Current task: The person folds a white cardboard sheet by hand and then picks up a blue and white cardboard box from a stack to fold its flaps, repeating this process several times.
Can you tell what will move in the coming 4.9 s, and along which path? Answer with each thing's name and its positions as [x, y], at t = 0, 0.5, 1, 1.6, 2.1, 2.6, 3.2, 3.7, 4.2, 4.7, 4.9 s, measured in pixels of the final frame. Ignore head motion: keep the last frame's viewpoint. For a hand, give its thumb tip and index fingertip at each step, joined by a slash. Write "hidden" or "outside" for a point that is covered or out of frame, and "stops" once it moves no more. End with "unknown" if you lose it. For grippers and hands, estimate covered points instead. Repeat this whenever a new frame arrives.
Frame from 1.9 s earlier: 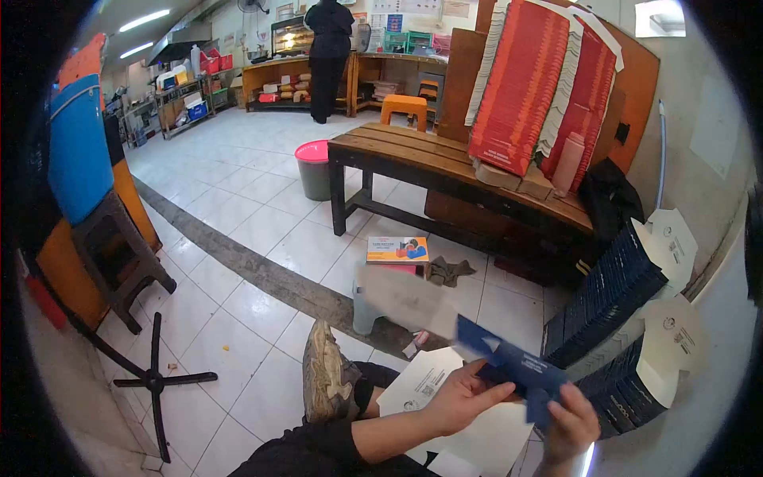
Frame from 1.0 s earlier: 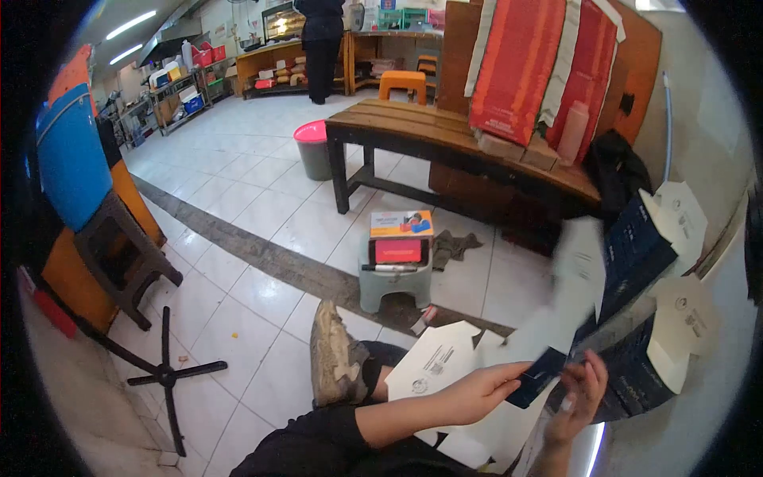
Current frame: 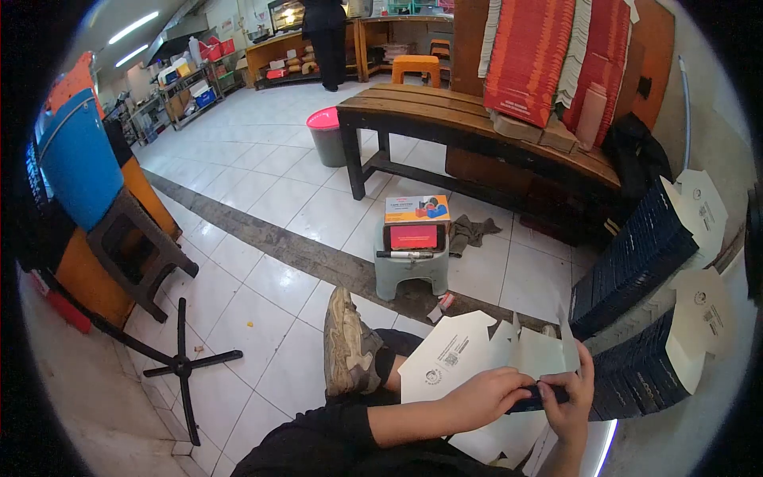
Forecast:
blue and white cardboard box: [542, 361] [562, 363] [540, 355] [525, 342] [526, 347] [525, 350] [695, 331] [702, 341] [696, 349] [686, 348] [689, 353]
left hand: [527, 394]/[532, 383] [506, 397]/[496, 389] [520, 351]/[533, 330] [535, 372]/[548, 358] [511, 393]/[527, 370] [508, 395]/[521, 374] [637, 353]/[672, 318] [649, 374]/[663, 365] [663, 354]/[669, 347] [661, 305]/[664, 303] [674, 301]/[669, 302]
right hand: [544, 386]/[551, 378] [600, 371]/[599, 351] [529, 415]/[556, 383] [529, 403]/[549, 383] [538, 392]/[557, 362] [524, 402]/[531, 387] [683, 397]/[691, 390] [682, 394]/[682, 398] [703, 385]/[705, 360] [701, 397]/[700, 372] [702, 395]/[699, 377]

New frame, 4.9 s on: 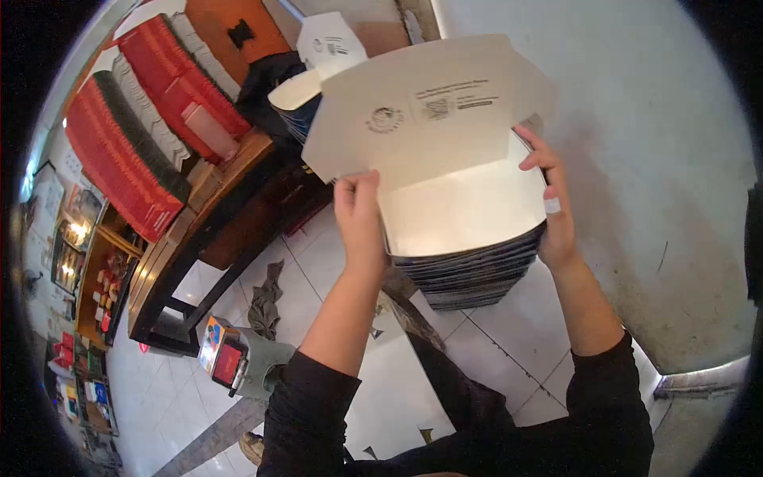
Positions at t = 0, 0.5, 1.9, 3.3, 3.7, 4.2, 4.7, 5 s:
blue and white cardboard box: [455, 185] [463, 197] [366, 240] stops
blue and white cardboard box: [393, 388] [393, 388] [384, 393] [392, 393] [384, 399] [292, 352] [300, 354] [295, 328]
left hand: [369, 172]/[372, 176] [394, 186]/[394, 175] [339, 374]/[342, 357] [359, 373]/[338, 350] [336, 380]/[317, 364] [242, 430]/[249, 399] [298, 432]/[296, 412] [303, 432]/[303, 411]
right hand: [556, 188]/[525, 168] [538, 193]/[526, 184] [399, 361]/[400, 319] [398, 359]/[386, 330] [388, 367]/[378, 344] [317, 476]/[301, 472] [312, 433]/[287, 436] [320, 444]/[296, 414]

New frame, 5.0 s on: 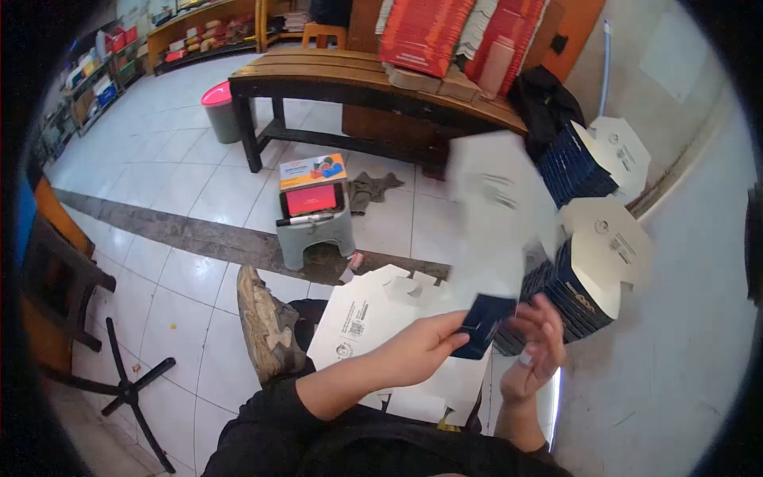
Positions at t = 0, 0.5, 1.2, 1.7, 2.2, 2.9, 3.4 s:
blue and white cardboard box: [491, 256] [487, 311] [486, 324] [451, 334] [429, 312] [429, 307] [437, 303]
left hand: [466, 336]/[481, 319] [461, 349]/[469, 317] [435, 342]/[425, 324] [438, 315]/[449, 287] [460, 334]/[475, 321] [461, 331]/[481, 320] [441, 345]/[455, 313]
right hand: [527, 352]/[529, 319] [504, 318]/[519, 302] [538, 322]/[536, 297] [465, 377]/[491, 333] [467, 347]/[487, 321] [463, 346]/[480, 334] [465, 332]/[477, 306]

